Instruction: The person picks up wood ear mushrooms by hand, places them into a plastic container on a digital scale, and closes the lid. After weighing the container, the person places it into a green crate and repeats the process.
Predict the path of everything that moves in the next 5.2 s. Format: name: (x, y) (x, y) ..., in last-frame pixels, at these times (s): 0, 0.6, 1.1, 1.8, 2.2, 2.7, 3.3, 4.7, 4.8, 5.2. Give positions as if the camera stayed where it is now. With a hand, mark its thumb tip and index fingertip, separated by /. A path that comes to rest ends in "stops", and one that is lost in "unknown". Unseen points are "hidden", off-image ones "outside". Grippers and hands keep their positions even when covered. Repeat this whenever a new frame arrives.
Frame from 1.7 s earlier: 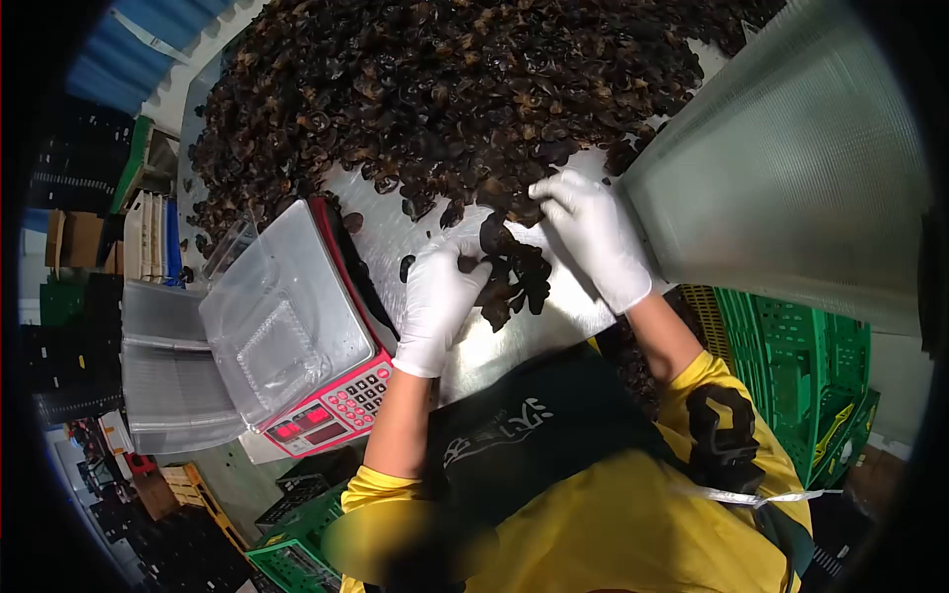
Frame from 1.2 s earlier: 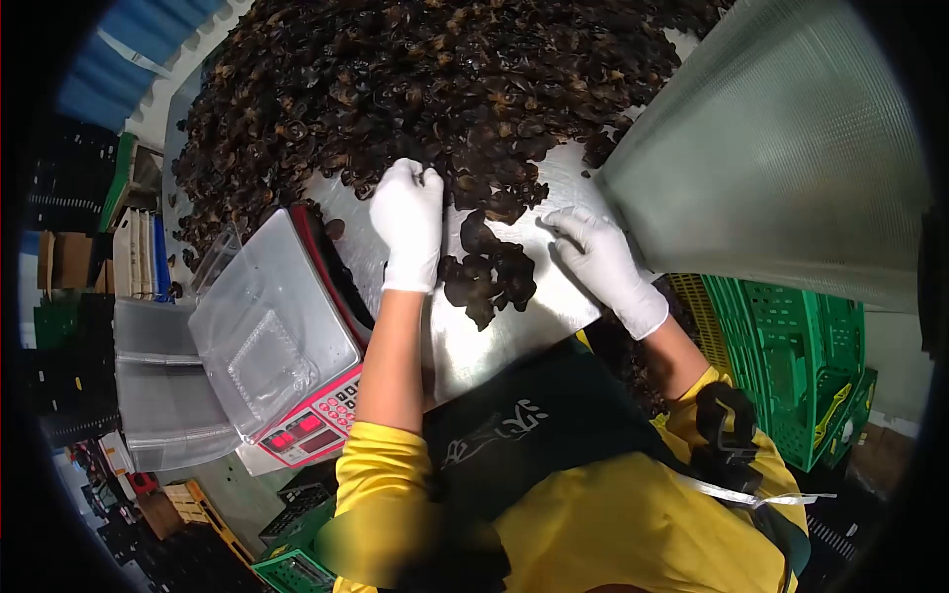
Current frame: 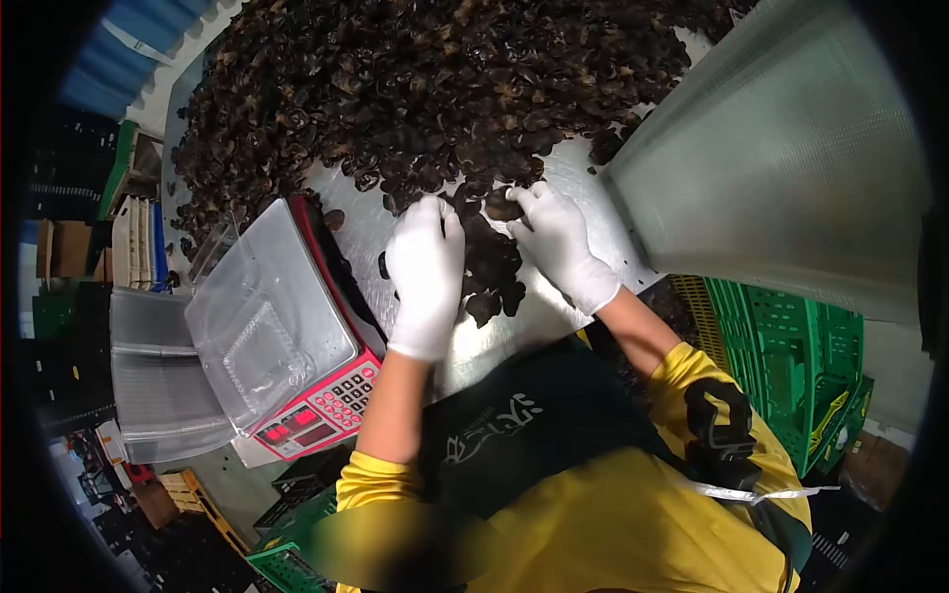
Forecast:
large handful of wood ear mushrooms: (489, 270) (489, 270) (489, 270) (489, 270) (489, 270) (489, 270) (489, 270) (489, 270) (489, 270) (469, 271)
left hand: (443, 213)/(441, 215) (469, 195)/(460, 189) (594, 322)/(589, 319) (433, 302)/(410, 263) (466, 305)/(410, 261) (442, 306)/(389, 264) (436, 267)/(413, 248) (448, 321)/(416, 280) (450, 324)/(403, 282) (462, 328)/(393, 289)
right hand: (516, 219)/(510, 192) (533, 197)/(532, 160) (530, 209)/(516, 204) (627, 299)/(623, 296) (607, 286)/(610, 269) (568, 185)/(566, 180) (440, 213)/(434, 206) (551, 176)/(544, 164) (548, 179)/(540, 169) (506, 246)/(484, 216)

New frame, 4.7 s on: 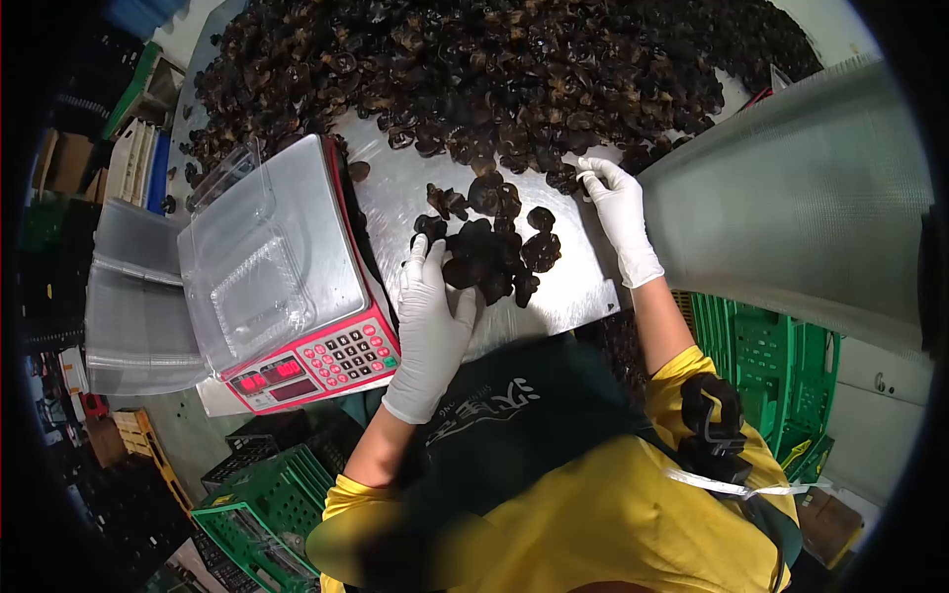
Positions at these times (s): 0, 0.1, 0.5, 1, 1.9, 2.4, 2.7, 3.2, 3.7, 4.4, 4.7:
large handful of wood ear mushrooms: (489, 249) (489, 249) (486, 250) (497, 248) (496, 211) (488, 207) (233, 281) (224, 314) (245, 299) stops
left hand: (464, 292)/(442, 244) (466, 294)/(429, 243) (475, 301)/(414, 249) (487, 295)/(414, 208) (496, 232)/(476, 179) (465, 220)/(460, 165) (252, 303)/(195, 238) (252, 337)/(195, 280) (353, 315)/(339, 260) (485, 221)/(477, 186) (450, 202)/(450, 202)
right hand: (583, 175)/(578, 163) (581, 176)/(575, 166) (535, 229)/(519, 196) (530, 310)/(548, 206) (500, 246)/(498, 189) (482, 240)/(479, 173) (261, 288)/(220, 239) (261, 325)/(224, 256) (507, 224)/(512, 217) (586, 211)/(591, 174) (578, 203)/(582, 166)

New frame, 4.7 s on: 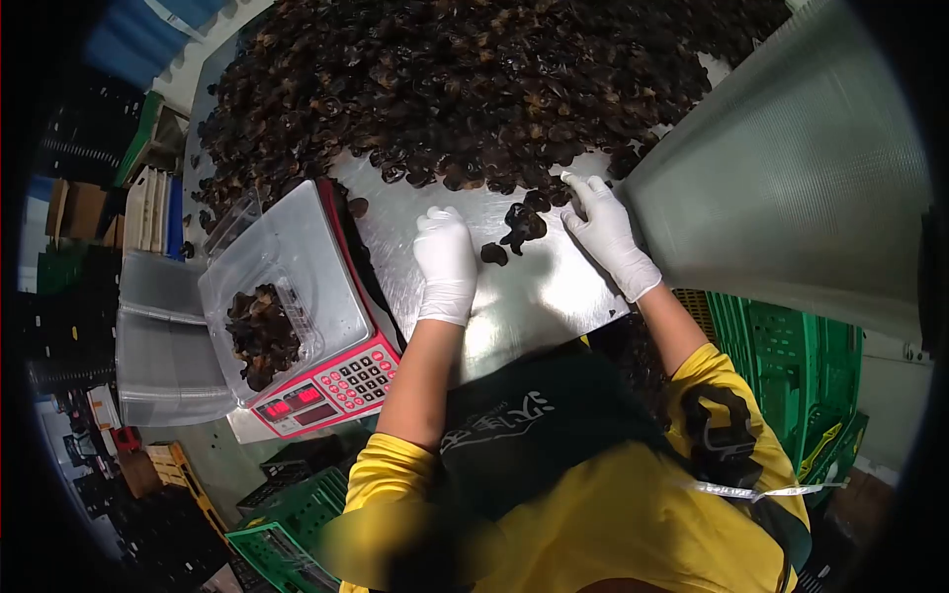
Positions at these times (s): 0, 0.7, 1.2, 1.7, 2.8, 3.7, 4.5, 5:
small handful of wood ear mushrooms: (523, 225) (523, 225) (510, 232) (498, 252) (500, 245) (525, 233) (252, 324) (235, 338)
left hand: (445, 228)/(445, 228) (454, 245)/(457, 242) (507, 266)/(482, 227) (506, 312)/(459, 255) (504, 298)/(446, 212) (495, 239)/(492, 223) (244, 350)/(224, 333) (256, 348)/(203, 309)
right hand: (569, 214)/(569, 177) (555, 196)/(546, 170) (529, 222)/(513, 206) (521, 226)/(523, 218) (524, 258)/(513, 184) (521, 257)/(508, 219) (272, 339)/(243, 304) (249, 372)/(207, 352)

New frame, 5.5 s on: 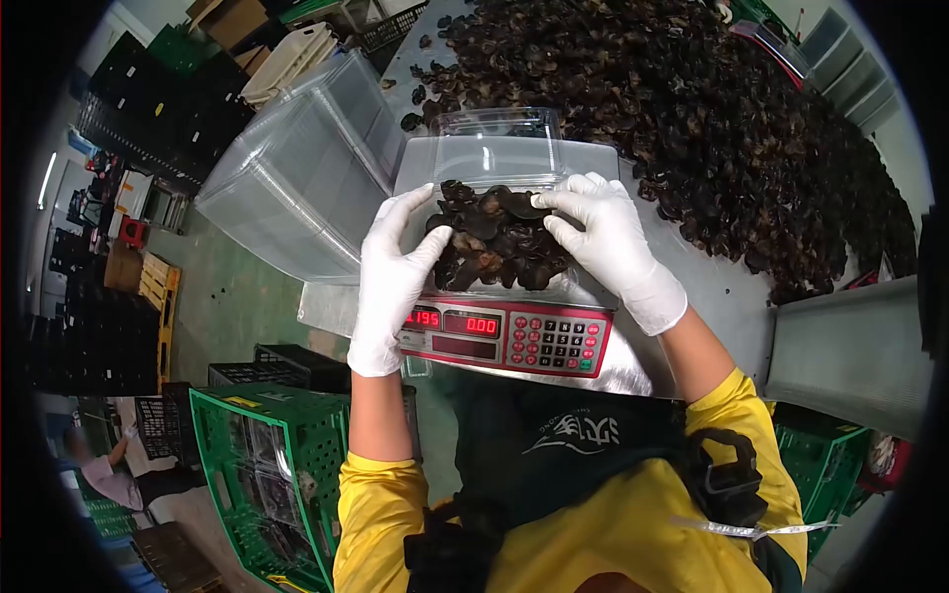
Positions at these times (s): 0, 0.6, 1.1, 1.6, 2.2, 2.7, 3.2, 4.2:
left hand: (451, 235)/(433, 189) (451, 236)/(441, 192) (473, 236)/(465, 208) (432, 233)/(427, 209) (414, 274)/(395, 242) (669, 359)/(682, 325) (686, 301)/(686, 293) (508, 287)/(496, 257)
right hand: (550, 223)/(543, 208) (586, 244)/(576, 234) (499, 268)/(500, 263) (619, 320)/(612, 312) (717, 301)/(720, 263) (718, 289)/(734, 255) (736, 295)/(748, 275) (554, 266)/(550, 225)

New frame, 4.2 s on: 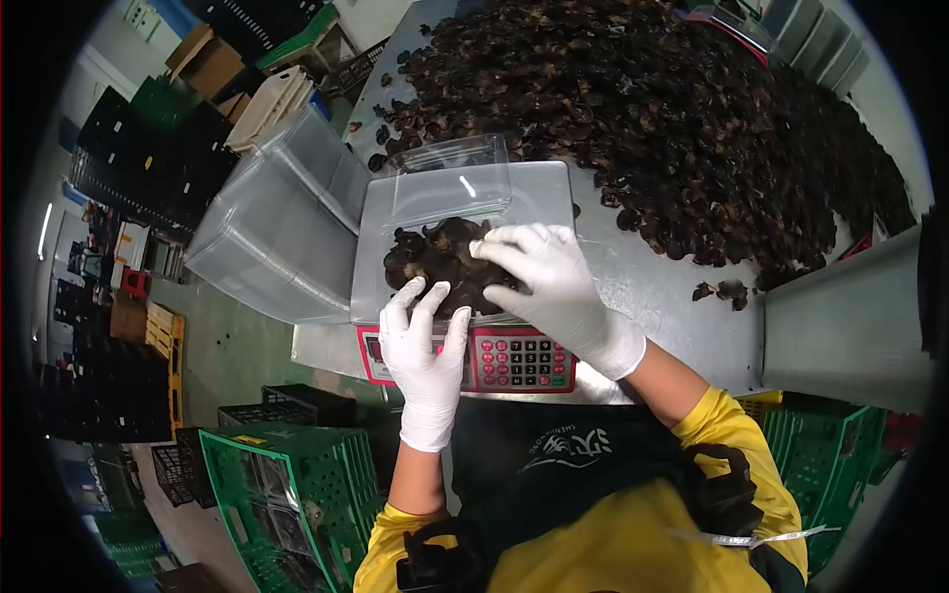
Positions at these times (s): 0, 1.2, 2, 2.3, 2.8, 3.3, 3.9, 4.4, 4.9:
clear plastic clamshell container: (449, 237) (456, 246) (470, 258) (479, 261) (475, 256) (472, 256) (488, 263) (485, 254) (256, 509)
large handful of wood ear mushrooms: (445, 267) (470, 273) (470, 273) (472, 261) (466, 254) (468, 257) (486, 271) (465, 273) (260, 515)
left hand: (460, 314)/(442, 287) (353, 275)/(342, 250) (332, 240)/(385, 213) (434, 323)/(414, 268) (456, 307)/(402, 247) (399, 311)/(387, 289) (425, 333)/(417, 317) (412, 348)/(401, 331) (288, 560)/(278, 556)
right hand: (497, 289)/(486, 251) (541, 313)/(560, 243) (584, 310)/(591, 269) (568, 276)/(552, 267) (569, 244)/(545, 264) (546, 290)/(540, 275) (570, 300)/(567, 269) (550, 304)/(545, 281) (414, 405)/(388, 387)

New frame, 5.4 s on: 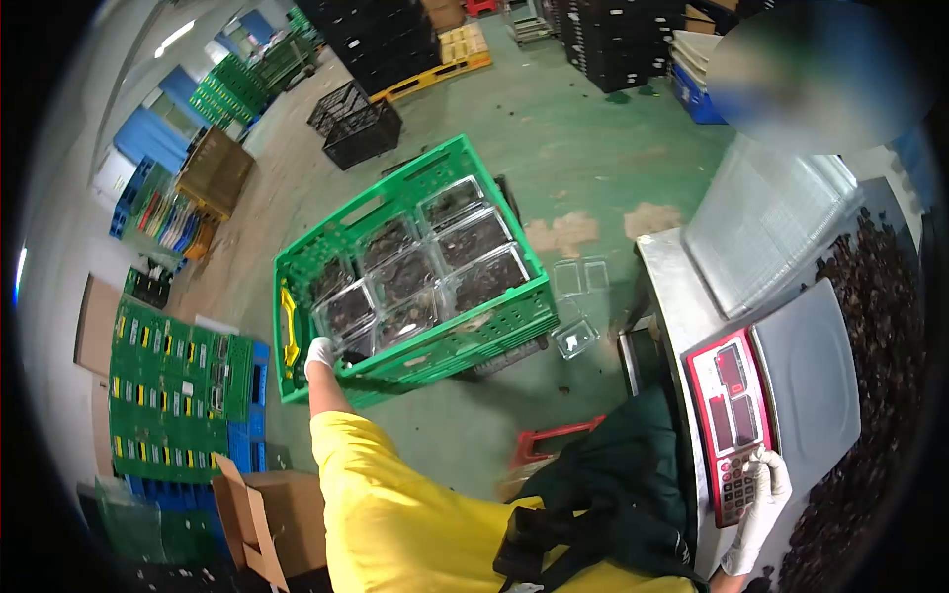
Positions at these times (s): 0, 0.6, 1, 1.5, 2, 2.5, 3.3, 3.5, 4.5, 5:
clear plastic clamshell container: hidden hidden (801, 141) (858, 307) (812, 381) stops
left hand: (332, 349)/(324, 354) (797, 175)/(829, 168) (784, 138)/(796, 122) (821, 403)/(840, 413) (756, 577)/(789, 564) outside (734, 564)/(772, 542) (734, 562)/(770, 539) (739, 561)/(781, 530) (733, 565)/(752, 551)
right hand: (759, 462)/(757, 457) (745, 524)/(752, 511) (719, 585)/(723, 579) (761, 569)/(764, 572) outside outside outside outside (811, 529)/(828, 525) (779, 559)/(802, 545)

